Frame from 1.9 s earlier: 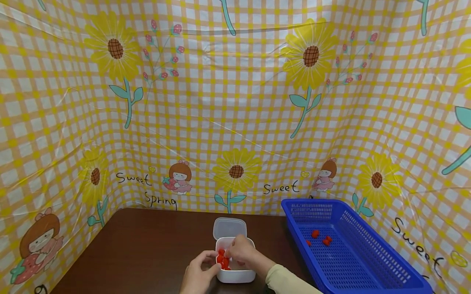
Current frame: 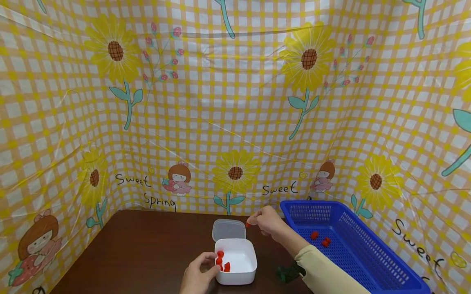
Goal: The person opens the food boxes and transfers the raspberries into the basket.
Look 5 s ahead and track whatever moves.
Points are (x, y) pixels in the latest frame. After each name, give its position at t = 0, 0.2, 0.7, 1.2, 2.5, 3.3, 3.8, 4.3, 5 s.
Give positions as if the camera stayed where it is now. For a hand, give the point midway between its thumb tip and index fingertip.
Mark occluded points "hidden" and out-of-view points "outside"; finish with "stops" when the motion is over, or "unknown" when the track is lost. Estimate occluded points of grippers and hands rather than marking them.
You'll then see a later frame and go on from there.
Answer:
red raspberry: (249, 225) (255, 221) (273, 214) (292, 213) (313, 226) (313, 240) stops
right hand: (261, 221) (267, 217) (285, 211) (303, 212) (329, 223) (328, 222) (302, 214) (287, 214) (267, 224)

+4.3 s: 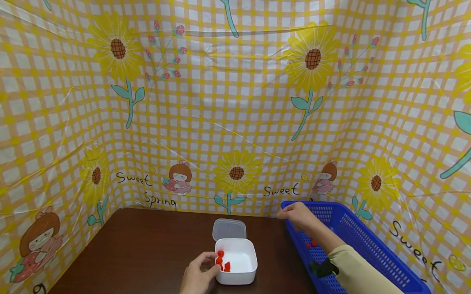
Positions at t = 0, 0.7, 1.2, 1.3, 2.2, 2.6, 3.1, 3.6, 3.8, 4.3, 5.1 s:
right hand: (288, 215) (268, 226) (255, 233) (253, 234) (239, 245) (237, 250) (236, 255) stops

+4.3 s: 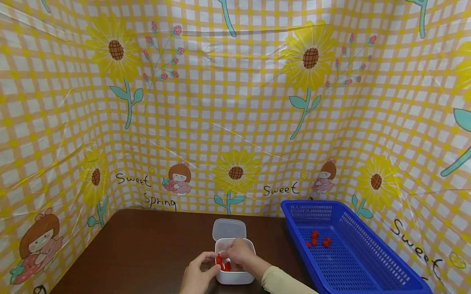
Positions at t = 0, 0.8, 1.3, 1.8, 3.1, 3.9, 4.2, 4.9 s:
red raspberry: (219, 256) (219, 255) (220, 256) (222, 255) (238, 233) (261, 213) (273, 210) (296, 211)
right hand: (236, 254) (233, 253) (235, 255) (238, 254) (250, 232) (274, 212) (285, 207) (308, 209)

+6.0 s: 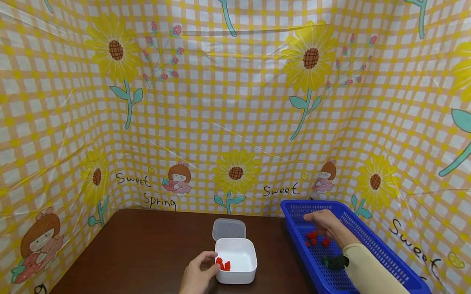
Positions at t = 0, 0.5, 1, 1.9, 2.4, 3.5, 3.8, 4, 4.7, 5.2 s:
right hand: (320, 218) (296, 211) (276, 218) (252, 238) (246, 247) (243, 268) (246, 267) stops

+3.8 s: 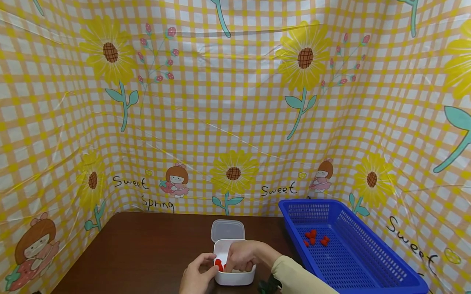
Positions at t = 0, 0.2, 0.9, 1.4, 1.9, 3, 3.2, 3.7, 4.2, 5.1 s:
red raspberry: hidden hidden (225, 264) (227, 262) (227, 260) (225, 263) (225, 263) (225, 263) (224, 261) (227, 244)
right hand: (244, 267) (245, 266) (244, 266) (245, 266) (247, 261) (239, 259) (239, 258) (238, 259) (237, 257) (239, 244)

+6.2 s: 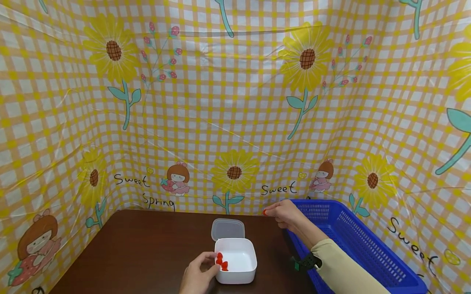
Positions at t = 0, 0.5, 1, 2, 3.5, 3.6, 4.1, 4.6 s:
red raspberry: (266, 212) (288, 209) (305, 216) (310, 246) stops
right hand: (276, 211) (297, 207) (320, 216) (331, 230) (270, 217) (266, 219) (251, 228) (240, 237)

